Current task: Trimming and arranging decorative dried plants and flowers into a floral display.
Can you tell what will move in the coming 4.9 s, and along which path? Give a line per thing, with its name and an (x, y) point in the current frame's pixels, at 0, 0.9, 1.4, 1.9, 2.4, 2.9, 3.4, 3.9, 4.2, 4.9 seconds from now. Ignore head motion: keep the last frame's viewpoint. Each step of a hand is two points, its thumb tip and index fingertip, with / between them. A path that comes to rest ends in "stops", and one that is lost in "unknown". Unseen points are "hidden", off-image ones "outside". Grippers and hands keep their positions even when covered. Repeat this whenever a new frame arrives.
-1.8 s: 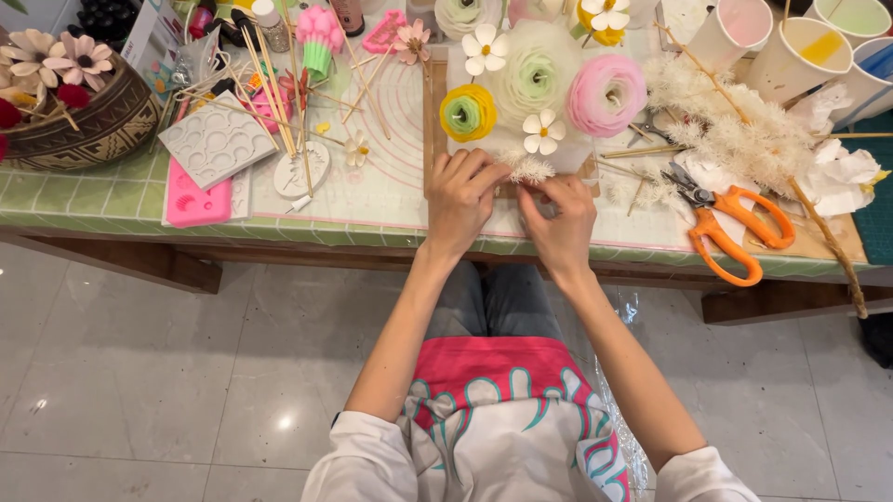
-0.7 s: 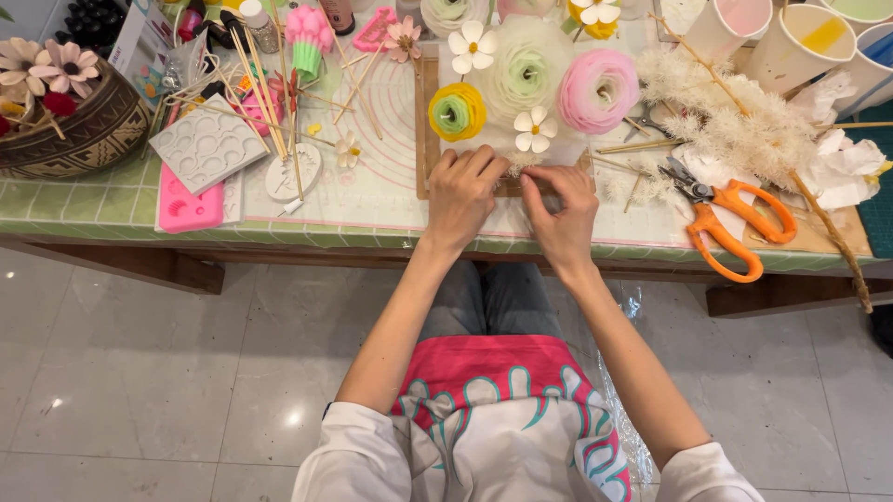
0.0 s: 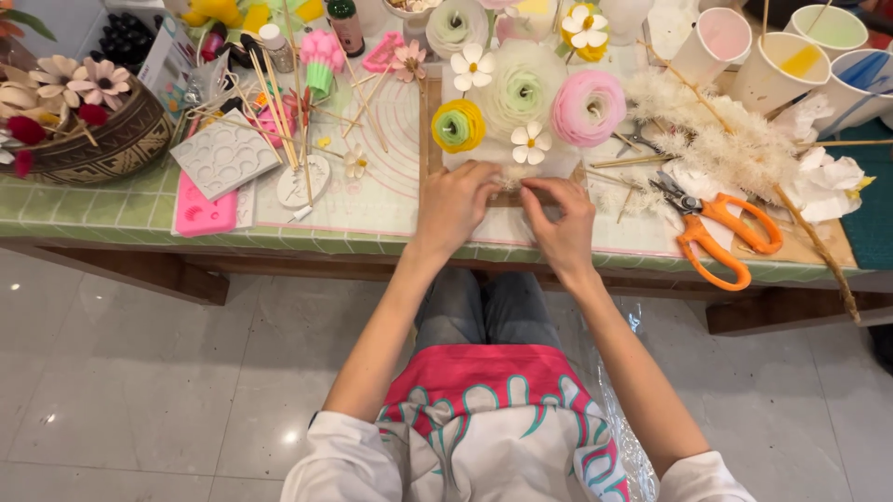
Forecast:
small cream dried sprig: (511, 179) (504, 180) (498, 179) (488, 181) (500, 178) (511, 179) stops
small cream dried sprig: (643, 199) (643, 199) (643, 199) (643, 199) (643, 199) (643, 199) (643, 199) (643, 199) (643, 199) (675, 197)
left hand: (496, 186)/(497, 172) (497, 191)/(497, 177) (488, 183)/(493, 174) (482, 183)/(482, 174) (487, 205)/(495, 192) (494, 195)/(501, 178) (496, 223)/(510, 214) (508, 204)/(523, 189) (497, 194)/(511, 184) (611, 220)/(613, 211)
right hand: (524, 191)/(526, 181) (508, 192)/(515, 177) (510, 182)/(513, 175) (497, 186)/(501, 178) (519, 200)/(523, 185) (532, 190)/(529, 177) (585, 228)/(581, 212) (554, 234)/(548, 217) (669, 207)/(672, 188) (688, 198)/(680, 190)

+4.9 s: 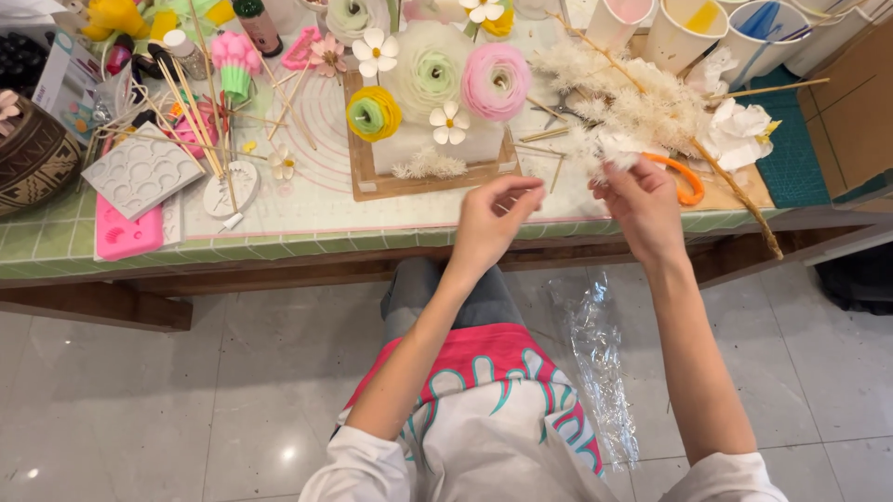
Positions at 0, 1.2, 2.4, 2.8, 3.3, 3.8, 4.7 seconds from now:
small cream dried sprig: (603, 166) (492, 163) (470, 160) (470, 163) (475, 161) (494, 158) (493, 155)
left hand: (540, 194)/(542, 186) (477, 182)/(475, 165) (462, 192)/(467, 184) (467, 192)/(472, 185) (477, 195)/(478, 182) (469, 178)/(468, 158) (465, 176)/(469, 160)
right hand: (613, 166)/(606, 159) (506, 160)/(507, 150) (486, 152)/(488, 147) (489, 154)/(490, 148) (493, 181)/(507, 154) (521, 164)/(514, 150) (526, 165)/(511, 150)

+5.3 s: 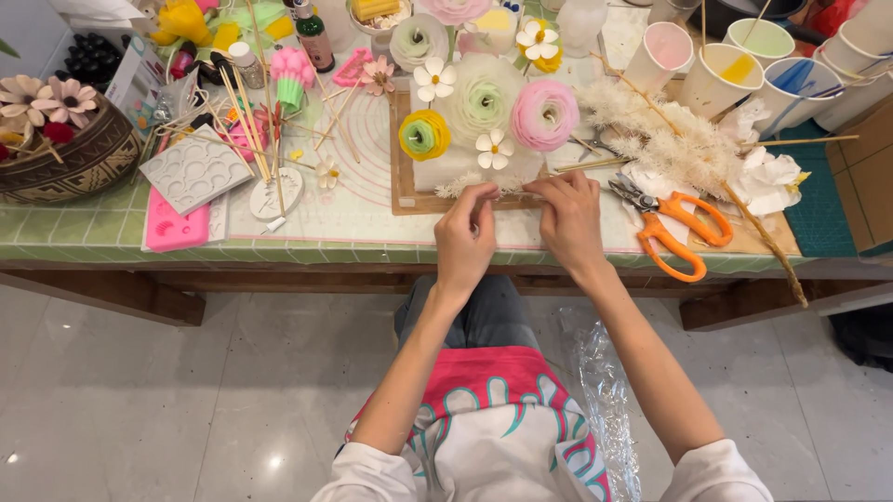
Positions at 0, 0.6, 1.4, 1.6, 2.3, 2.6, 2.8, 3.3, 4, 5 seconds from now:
orange-handled scissors: (666, 219) (674, 214) (693, 204) (692, 179) (690, 166) (673, 167) (681, 165) (681, 188) (641, 221) (616, 207)
small cream dried sprig: hidden hidden hidden hidden hidden hidden (639, 162) (638, 184) (621, 223) (443, 191)
left hand: (489, 203)/(492, 185) (506, 200)/(514, 186) (623, 121)/(628, 105) (630, 126)/(628, 122) (635, 130)/(626, 126) (632, 135)/(627, 133) (640, 159)/(636, 155) (633, 204)/(638, 189) (584, 233)/(585, 223) (433, 200)/(433, 196)
right hand: (548, 202)/(527, 188) (656, 241)/(673, 210) (708, 227)/(697, 186) (702, 192)/(682, 174) (675, 163)/(669, 175) (661, 173)/(656, 171) (657, 184)/(660, 177) (647, 198)/(659, 178) (614, 235)/(616, 205) (594, 216)/(598, 200)

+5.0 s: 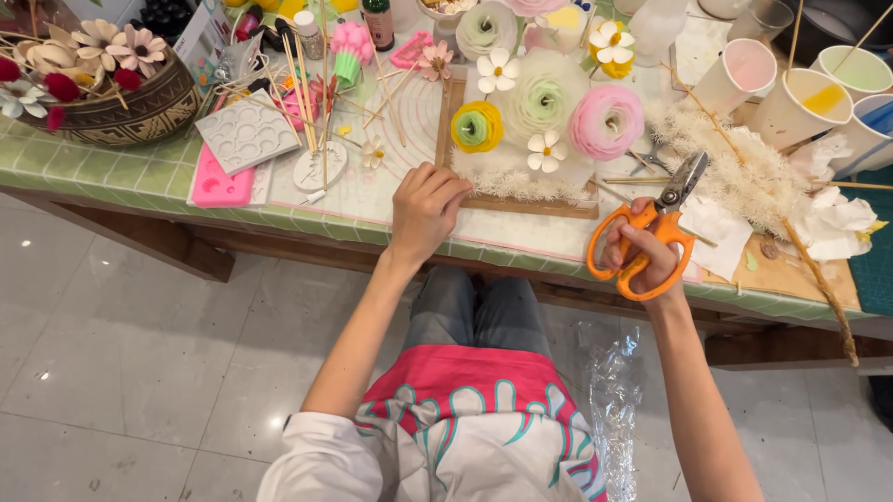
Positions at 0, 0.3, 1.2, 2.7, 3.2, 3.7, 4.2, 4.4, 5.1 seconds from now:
small cream dried sprig: (476, 183) (478, 181) (487, 176) (474, 176) (461, 173) (458, 174) stops
left hand: (464, 191)/(465, 186) (468, 190)/(469, 187) (476, 181)/(476, 177) (473, 183)/(451, 169) (455, 185)/(450, 169) (451, 175)/(437, 159) (487, 211)/(504, 191) (486, 206)/(499, 187) (480, 221)/(491, 219)

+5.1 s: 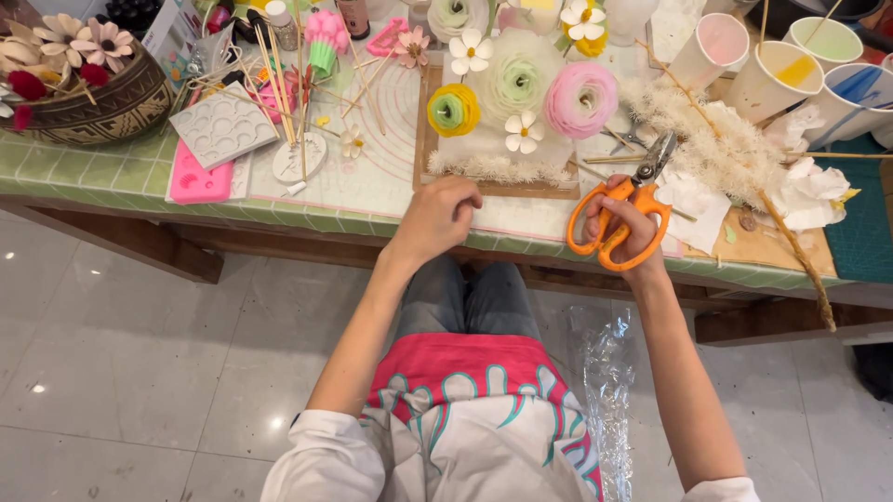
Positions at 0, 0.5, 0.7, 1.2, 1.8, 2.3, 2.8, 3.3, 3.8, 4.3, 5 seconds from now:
orange-handled scissors: (635, 197) (634, 196) (635, 197) (632, 194) (633, 196) (632, 196) (630, 195) (633, 198) (851, 230) (773, 228) (797, 225)
long branch of fluffy cream dried foliage: (726, 145) (726, 145) (726, 145) (726, 145) (726, 145) (726, 145) (726, 145) (726, 145) (726, 145) (726, 145) (757, 108)
left hand: (464, 204)/(475, 201) (511, 241)/(526, 221) (477, 218)/(485, 197) (442, 178)/(453, 168) (474, 183)/(495, 174) (510, 203)/(528, 194) (541, 211)/(557, 202) (428, 197)/(443, 194) (625, 194)/(639, 185) (664, 146)/(671, 138) (694, 112)/(687, 115)
right hand: (609, 202)/(612, 185) (608, 200)/(611, 184) (609, 201)/(611, 185) (605, 201)/(608, 185) (606, 201)/(610, 184) (606, 199)/(609, 183) (607, 198)/(608, 182) (608, 197)/(612, 181) (809, 224)/(831, 206) (770, 241)/(793, 209) (773, 224)/(813, 209)

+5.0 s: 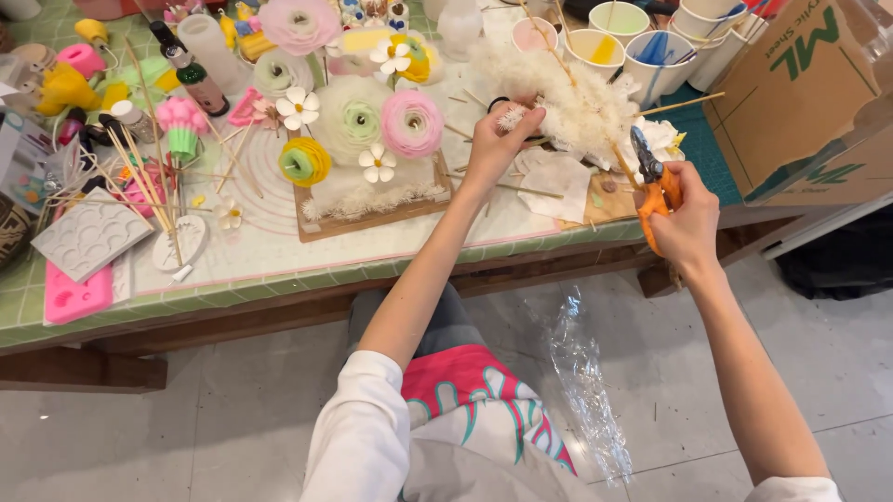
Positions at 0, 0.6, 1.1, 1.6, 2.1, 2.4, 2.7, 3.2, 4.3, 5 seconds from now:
orange-handled scissors: (654, 190) (605, 186) (600, 180) (588, 174) (584, 176) (575, 187) (541, 209) (431, 248) (507, 233) (518, 226)
long branch of fluffy cream dried foliage: (586, 100) (558, 140) stops
small cream dried sprig: (511, 120) (506, 153) (507, 157) (504, 154) (504, 155) (431, 240) (276, 256) (343, 256) (334, 197) hidden
left hand: (540, 115)/(537, 118) (519, 160)/(518, 145) (519, 164)/(518, 143) (518, 160)/(517, 142) (518, 161)/(516, 143) (438, 239)/(433, 223) (276, 260)/(265, 241) (360, 260)/(342, 235) (336, 204)/(331, 196) (342, 210)/(342, 204)
right hand: (636, 194)/(661, 173) (601, 199)/(602, 168) (600, 203)/(598, 168) (593, 192)/(584, 161) (591, 189)/(581, 169) (569, 199)/(578, 168) (517, 224)/(525, 205) (399, 259)/(412, 243) (483, 249)/(497, 238) (491, 242)/(507, 232)

